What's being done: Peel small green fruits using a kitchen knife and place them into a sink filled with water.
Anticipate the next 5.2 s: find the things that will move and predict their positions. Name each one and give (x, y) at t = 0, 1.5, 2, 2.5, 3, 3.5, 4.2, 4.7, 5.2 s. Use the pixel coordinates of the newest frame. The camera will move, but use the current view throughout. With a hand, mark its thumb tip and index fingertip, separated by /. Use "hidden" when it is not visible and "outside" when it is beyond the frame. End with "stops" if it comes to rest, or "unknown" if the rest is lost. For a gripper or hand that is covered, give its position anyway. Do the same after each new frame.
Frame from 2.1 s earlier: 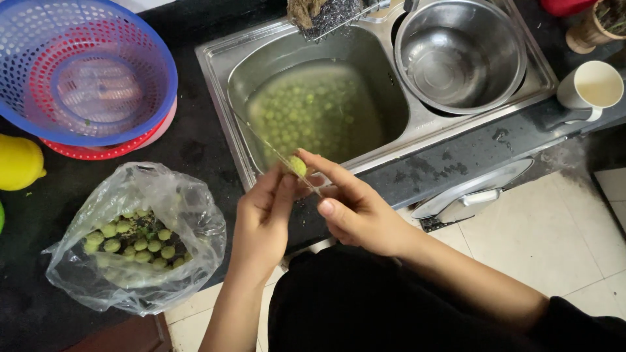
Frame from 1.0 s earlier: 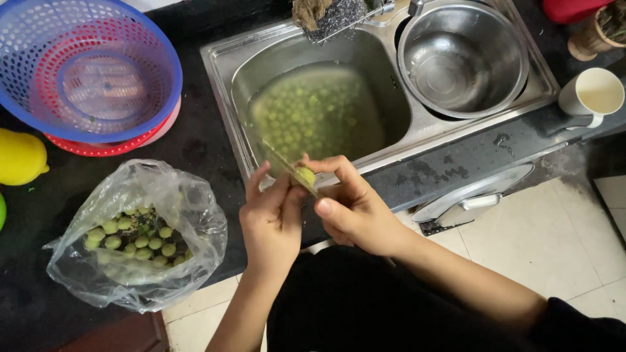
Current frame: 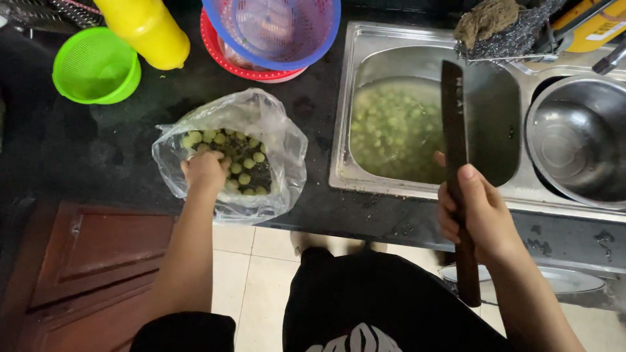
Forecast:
large kitchen knife: (458, 166) (444, 175) (441, 176) (438, 176) (435, 177) (431, 178) stops
small green fruit: hidden (398, 149) (388, 158) (390, 160) (398, 168) (403, 171) (408, 171) (401, 165) (399, 172)
left hand: (227, 164)/(224, 161) (382, 157)/(414, 138) (379, 164)/(410, 157) (385, 166)/(412, 157) (388, 167)/(414, 158) (387, 163)/(416, 156) (386, 174)/(415, 158) (406, 190)/(396, 150) (409, 198)/(398, 155)
right hand: (466, 168)/(438, 158) (453, 185)/(429, 175) (448, 186)/(423, 175) (447, 187)/(421, 175) (443, 189)/(418, 177) (441, 188)/(416, 177) (439, 187)/(413, 177) stops

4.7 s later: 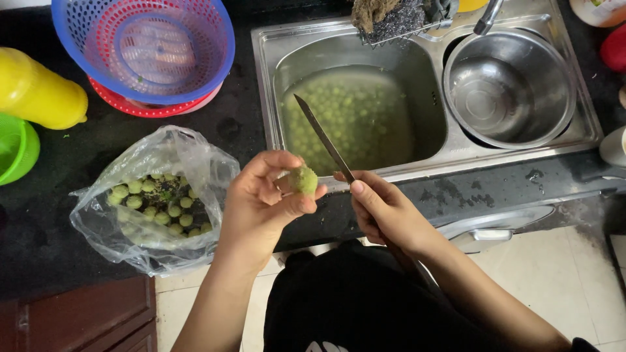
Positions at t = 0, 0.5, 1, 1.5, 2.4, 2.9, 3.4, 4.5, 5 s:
small green fruit: (304, 181) (301, 190) (300, 169) (300, 170) (305, 170) (300, 166) (301, 165) (305, 174) (300, 171)
left hand: (314, 205)/(297, 166) (316, 214)/(298, 172) (305, 193)/(299, 150) (310, 192)/(294, 158) (308, 182)/(304, 154) (288, 171)/(299, 147) (303, 185)/(301, 147) (314, 195)/(303, 151) (313, 190)/(304, 153)

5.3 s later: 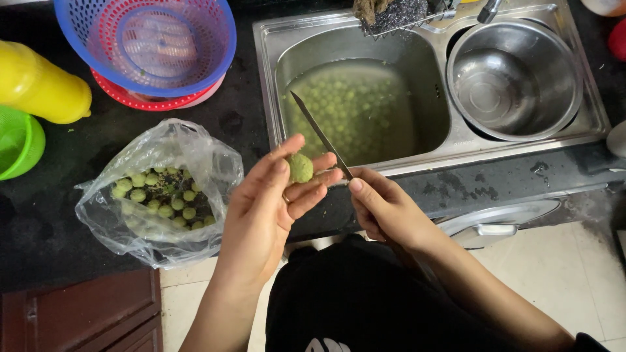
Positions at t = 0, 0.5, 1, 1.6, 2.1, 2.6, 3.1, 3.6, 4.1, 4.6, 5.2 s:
large kitchen knife: (346, 173) (347, 172) (347, 173) (346, 173) (348, 173) (334, 180) (318, 192) (314, 200) (314, 193) (318, 180) (346, 158)
small green fruit: (299, 168) (294, 170) (295, 170) (291, 172) (296, 160) (312, 163) (311, 171) (315, 176) (323, 176) (317, 166) (309, 146)
left hand: (280, 168)/(301, 139) (314, 192)/(304, 154) (314, 188)/(302, 141) (269, 165)/(296, 147) (299, 179)/(294, 142) (291, 162)/(313, 167) (310, 183)/(308, 174) (305, 194)/(312, 170) (309, 195)/(315, 187) (315, 182)/(315, 160) (303, 151)/(314, 142)
right hand: (357, 182)/(339, 179) (356, 183)/(338, 179) (356, 184)/(336, 177) (355, 183)/(335, 178) (357, 183)/(337, 178) (352, 210)/(333, 153) (339, 230)/(324, 159) (338, 239)/(324, 164) (338, 233)/(330, 170) (337, 212)/(323, 156) (362, 170)/(332, 144)

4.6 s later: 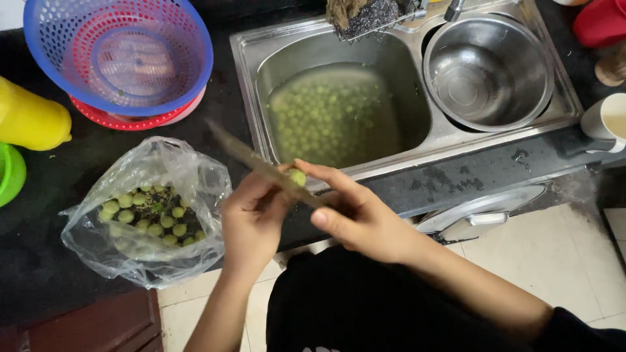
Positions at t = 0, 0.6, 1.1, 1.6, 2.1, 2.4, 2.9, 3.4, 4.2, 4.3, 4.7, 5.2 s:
large kitchen knife: (296, 191) (324, 167) (303, 186) (298, 190) (298, 187) (303, 197) (359, 151) (350, 149) (340, 158) (334, 163) (311, 174) (328, 164)
small green fruit: (295, 177) (287, 157) (291, 170) (298, 176) (312, 173) (320, 174) (289, 95) hidden hidden hidden hidden hidden
small green fruit: hidden hidden hidden hidden hidden hidden hidden hidden (128, 224) (121, 222) (262, 164) (289, 162)
left hand: (295, 192)/(293, 171) (281, 163)/(292, 152) (293, 179)/(297, 181) (294, 184)/(300, 196) (296, 189)/(306, 203) (305, 192)/(310, 197) (295, 106)/(275, 103) (145, 222)/(152, 226) (141, 224)/(122, 217) (135, 211)/(125, 208) (245, 170)/(262, 162) (280, 175)/(281, 146)
right hand: (317, 221)/(300, 167) (339, 178)/(310, 153) (322, 207)/(299, 160) (309, 216)/(301, 164) (312, 216)/(310, 163) (323, 227)/(321, 168) (367, 154)/(360, 143) (355, 150)/(335, 147) (345, 160)/(328, 159) (339, 166)/(324, 164) (322, 185)/(303, 166) (336, 169)/(312, 152)

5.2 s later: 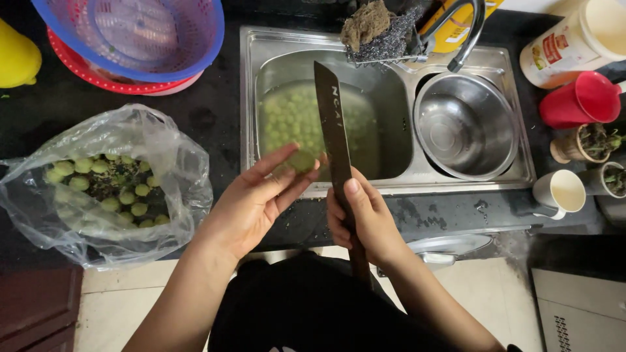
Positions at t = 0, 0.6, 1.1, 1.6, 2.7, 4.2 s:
large kitchen knife: (340, 171) (320, 184) (316, 189) (315, 187) (296, 199) (312, 187)
small green fruit: (302, 160) (297, 169) (300, 168) (309, 172) (305, 182) (290, 169)
left hand: (291, 170)/(297, 143) (295, 187)/(289, 158) (299, 184)/(289, 162) (307, 184)/(312, 167) (298, 191)/(307, 214) (293, 179)/(307, 180)
right hand: (351, 177)/(325, 156) (332, 196)/(313, 162) (326, 206)/(309, 161) (330, 207)/(316, 165) (309, 231)/(311, 176) (325, 201)/(307, 157)

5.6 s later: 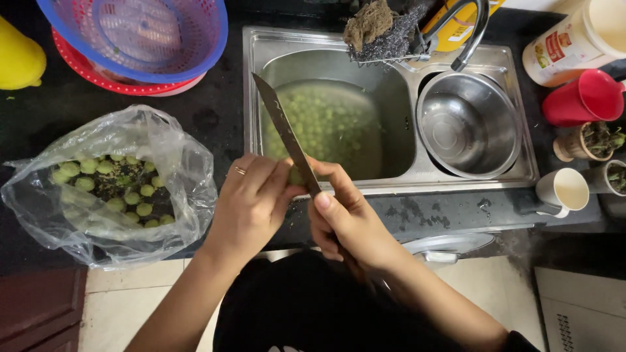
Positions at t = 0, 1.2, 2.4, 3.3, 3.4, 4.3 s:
large kitchen knife: (311, 183) (366, 164) (337, 183) (375, 205) (377, 207) (414, 192)
small green fruit: (296, 174) (301, 144) hidden hidden hidden hidden
small green fruit: hidden hidden (214, 161) (374, 190) (374, 191) (376, 177)
left hand: (307, 185)/(293, 164) (236, 133)/(239, 121) (219, 173)/(210, 150) (369, 196)/(375, 184) (365, 199)/(377, 185) (374, 189)/(373, 172)
right hand: (326, 196)/(303, 169) (377, 155)/(363, 198) (343, 185)/(329, 171) (374, 228)/(389, 189) (375, 233)/(390, 190) (443, 206)/(387, 180)

